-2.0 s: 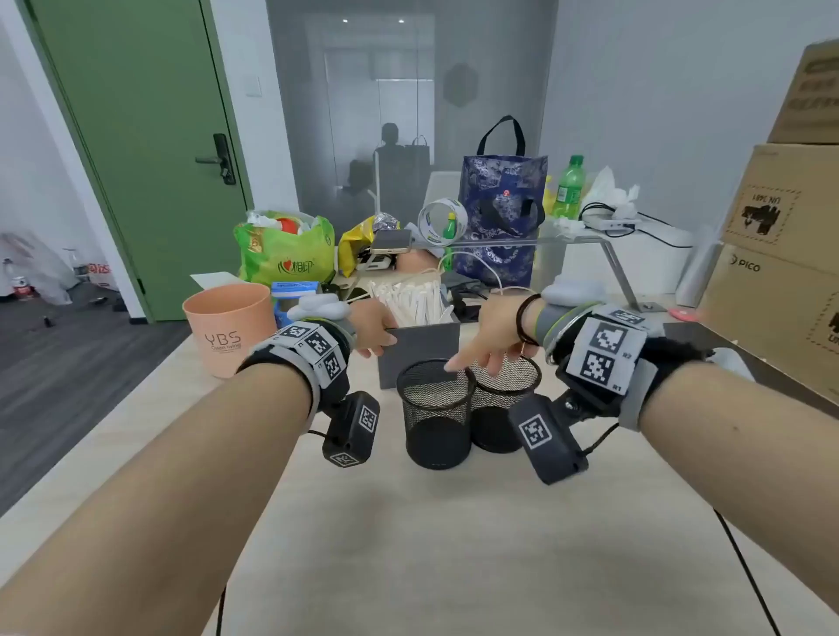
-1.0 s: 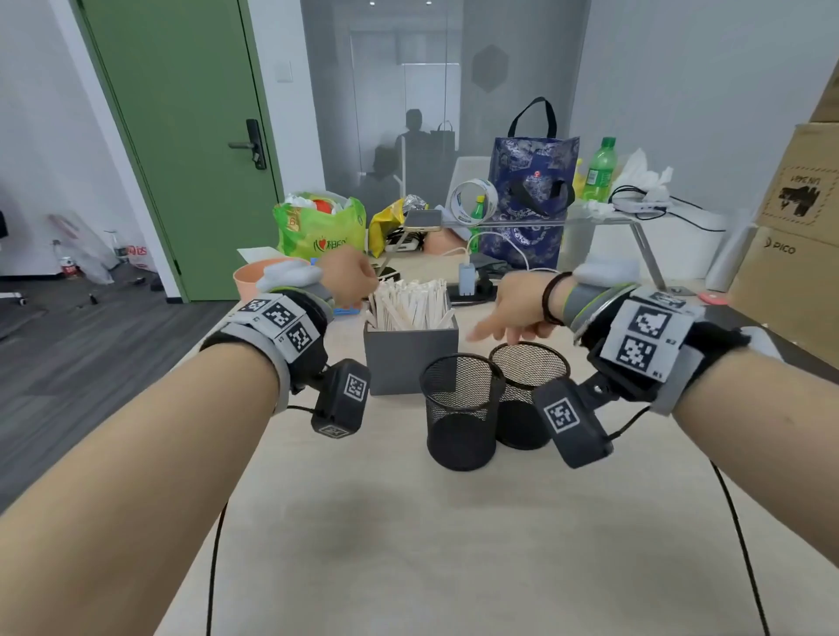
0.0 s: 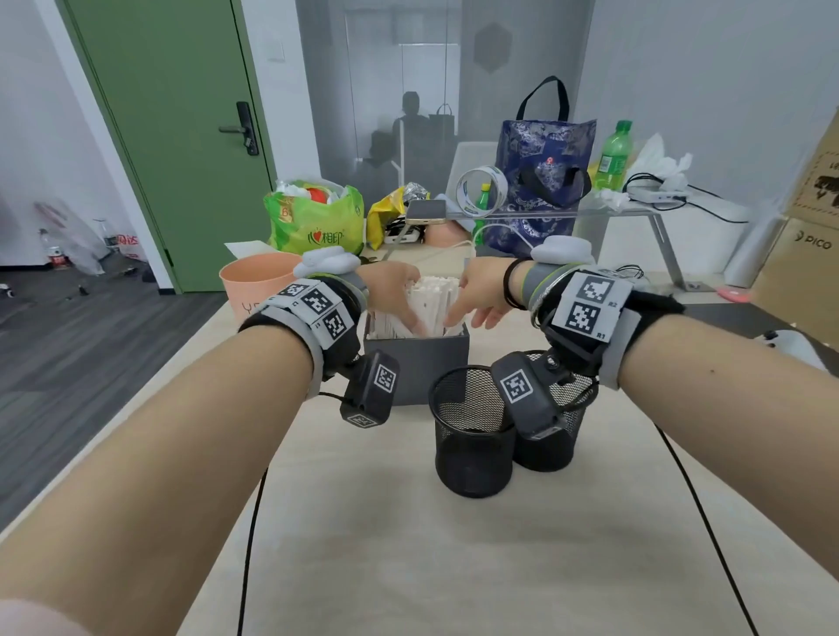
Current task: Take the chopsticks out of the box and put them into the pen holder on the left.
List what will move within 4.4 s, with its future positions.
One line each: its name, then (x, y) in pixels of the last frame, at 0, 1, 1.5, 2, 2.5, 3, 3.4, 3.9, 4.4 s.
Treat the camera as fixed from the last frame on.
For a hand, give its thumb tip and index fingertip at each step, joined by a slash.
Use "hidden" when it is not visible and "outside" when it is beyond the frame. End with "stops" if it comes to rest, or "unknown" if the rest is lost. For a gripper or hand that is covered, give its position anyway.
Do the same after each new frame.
bunch of paper-wrapped chopsticks: (431, 304) (415, 294) (415, 293) (417, 294) (417, 289) (416, 281) (408, 265) (418, 270) (445, 249)
left hand: (423, 329)/(411, 277) (403, 275)/(397, 243) (431, 256)/(409, 271) (410, 255)/(415, 257) (383, 304)/(359, 317) (431, 314)/(416, 288) (420, 297)/(409, 285) (422, 326)/(399, 313) (417, 334)/(403, 307)
right hand: (444, 327)/(458, 309) (382, 296)/(422, 265) (386, 288)/(400, 276) (409, 285)/(423, 278) (405, 272)/(418, 267) (401, 263)/(417, 259) (376, 275)/(392, 273) (398, 268)/(412, 264) (441, 221)/(449, 218)

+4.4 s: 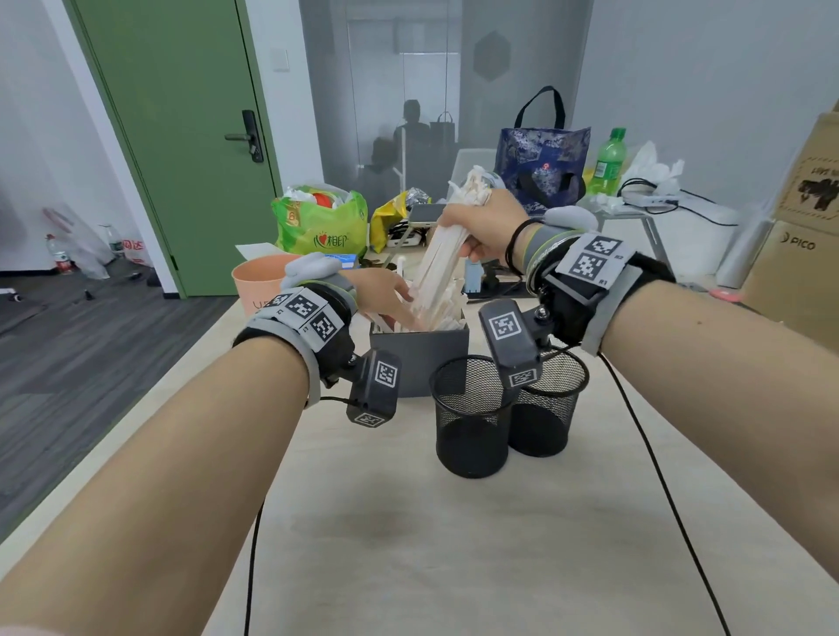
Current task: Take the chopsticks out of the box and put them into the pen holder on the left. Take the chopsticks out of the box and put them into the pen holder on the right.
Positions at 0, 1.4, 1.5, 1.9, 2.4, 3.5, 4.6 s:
black mesh pen holder: (544, 405) (544, 405) (544, 405) (544, 405) (549, 397) (573, 371) (573, 371)
bunch of paper-wrapped chopsticks: (446, 249) (505, 408) (501, 429) (508, 374) stops
left hand: (419, 329)/(406, 304) (475, 386)/(466, 374) (470, 378)/(469, 353) (441, 382)/(432, 377) (439, 371)/(434, 377) (433, 288)/(432, 296) (381, 301)/(374, 314)
right hand: (441, 222)/(449, 220) (453, 352)/(462, 340) (458, 349)/(463, 327) (476, 320)/(488, 316) (580, 365)/(592, 377) (499, 283)/(508, 290) (421, 298)/(441, 284)

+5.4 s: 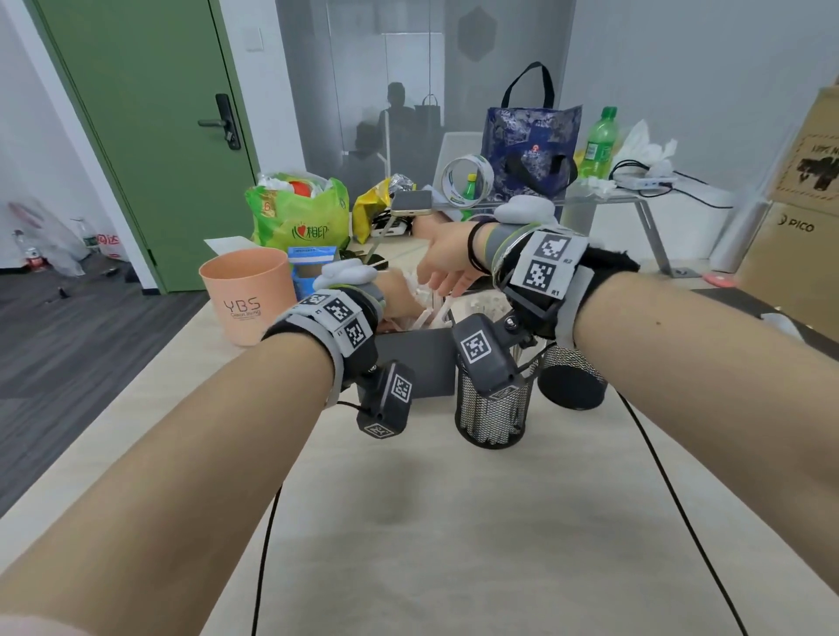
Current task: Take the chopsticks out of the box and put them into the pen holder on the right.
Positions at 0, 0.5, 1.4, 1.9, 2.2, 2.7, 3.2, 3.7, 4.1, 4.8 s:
bunch of paper-wrapped chopsticks: hidden (397, 273) (400, 268) (402, 265) (420, 258) (429, 223) (499, 195) (504, 191) (582, 175) (582, 233)
left hand: (418, 311)/(403, 319) (399, 280)/(389, 270) (383, 305)/(391, 310) (400, 265)/(401, 265) (427, 306)/(404, 300) (427, 297)/(409, 289) (436, 289)/(424, 242) (427, 278)/(422, 278) (478, 304)/(470, 265) (497, 336)/(474, 320)
right hand: (417, 278)/(425, 279) (402, 318)/(409, 308) (352, 345)/(377, 335) (385, 278)/(402, 265) (395, 270)/(420, 256) (405, 254)/(414, 255) (484, 195)/(495, 199) (490, 191)/(501, 198) (562, 172)/(564, 180) (570, 215)/(584, 222)

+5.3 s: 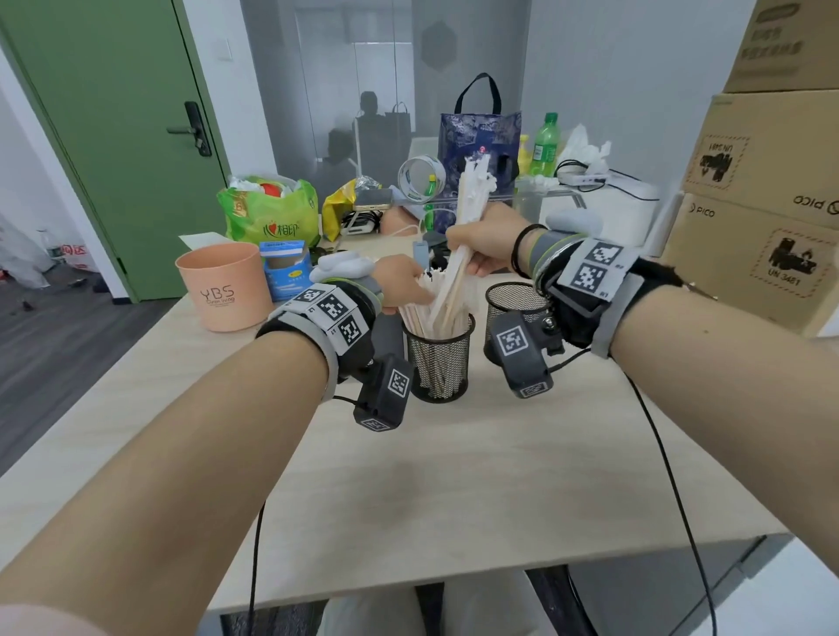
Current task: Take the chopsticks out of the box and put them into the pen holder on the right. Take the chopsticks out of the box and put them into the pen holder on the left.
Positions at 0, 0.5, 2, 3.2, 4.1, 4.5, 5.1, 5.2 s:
black mesh pen holder: (439, 359) (439, 359) (443, 360) (431, 329) (427, 293) stops
black mesh pen holder: (510, 315) (510, 315) (510, 315) (510, 315) (515, 323) (463, 339) (445, 343) (445, 343)
bunch of paper-wrapped chopsticks: (430, 336) (430, 336) (439, 333) (412, 289) (416, 254) stops
bunch of paper-wrapped chopsticks: (460, 247) (438, 283) (449, 322) (415, 278) (421, 245) stops
bunch of paper-wrapped chopsticks: hidden hidden hidden (377, 280) (378, 274) (378, 266) (369, 260) (366, 256)
left hand: (427, 296)/(413, 297) (422, 287)/(422, 295) (455, 277)/(459, 275) (379, 290)/(339, 286) (382, 302)/(362, 299) (384, 299)/(360, 295) (375, 290)/(354, 281) (382, 278)/(358, 270)
right hand: (450, 246)/(456, 251) (428, 303)/(430, 295) (467, 322)/(469, 327) (437, 298)/(467, 304) (475, 308)/(505, 274) (425, 332)/(441, 294) (400, 287)/(417, 285) (394, 284)/(406, 281)

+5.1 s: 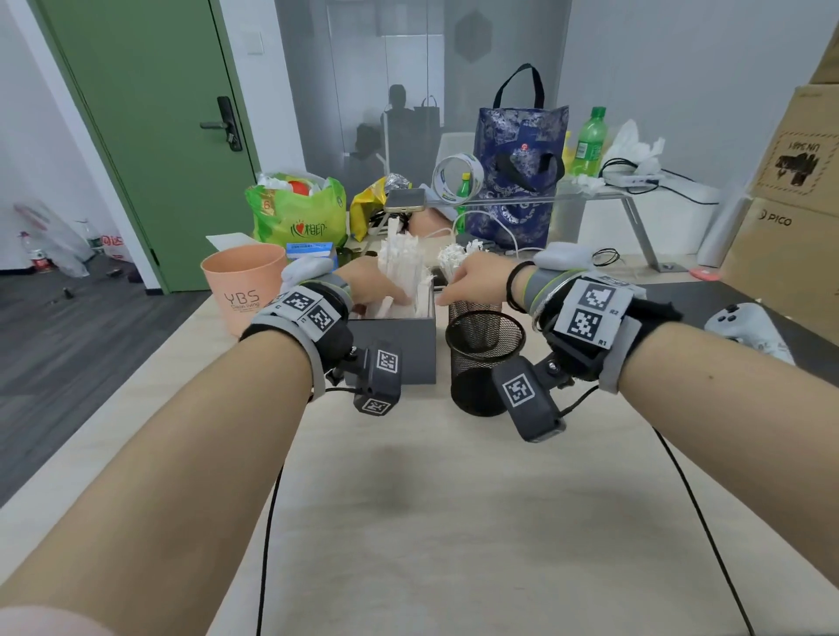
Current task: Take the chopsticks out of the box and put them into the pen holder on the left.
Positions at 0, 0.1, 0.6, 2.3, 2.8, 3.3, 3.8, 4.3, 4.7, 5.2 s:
bunch of paper-wrapped chopsticks: (402, 269) (400, 265) (390, 259) (443, 213) (538, 223) (511, 249) (521, 236) (519, 254) (508, 226) (502, 325)
left hand: (409, 302)/(386, 290) (417, 289)/(390, 278) (403, 258)/(406, 257) unknown
right hand: (436, 301)/(454, 298) (430, 298)/(443, 293) (365, 297)/(376, 280) (431, 196)/(444, 202) (527, 200)/(540, 206) (487, 231)/(495, 231) (492, 219)/(494, 205) (498, 237)/(497, 224) (481, 216)/(483, 218) (485, 304)/(517, 306)

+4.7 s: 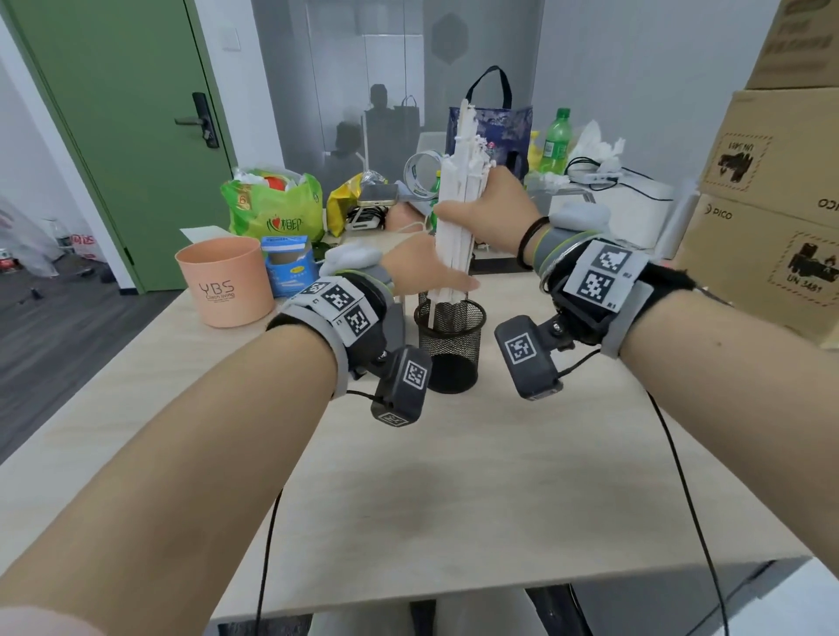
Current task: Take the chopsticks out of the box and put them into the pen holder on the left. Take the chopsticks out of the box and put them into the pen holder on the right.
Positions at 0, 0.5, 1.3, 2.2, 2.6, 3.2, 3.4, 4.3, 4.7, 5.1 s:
bunch of paper-wrapped chopsticks: (459, 212) (458, 304) (448, 314) stops
bunch of paper-wrapped chopsticks: hidden hidden (380, 282) (381, 278) (381, 276) (388, 270) (377, 262) (378, 265) (357, 239) (356, 225)
left hand: (482, 286)/(451, 260) (471, 308)/(440, 296) (361, 262)/(364, 265) (389, 295)/(352, 293) (396, 307)/(362, 310) (400, 300)/(371, 296) (398, 284)/(361, 276) (393, 286)/(369, 282) (381, 240)/(367, 241) (376, 207)/(365, 211)
right hand: (438, 205)/(441, 207) (447, 289)/(476, 290) (440, 271)/(433, 264) (416, 281)/(409, 276) (407, 307)/(400, 276) (424, 302)/(426, 299) (425, 298)/(423, 273) (425, 307)/(445, 292) (426, 305)/(442, 285) (418, 291)/(427, 291)

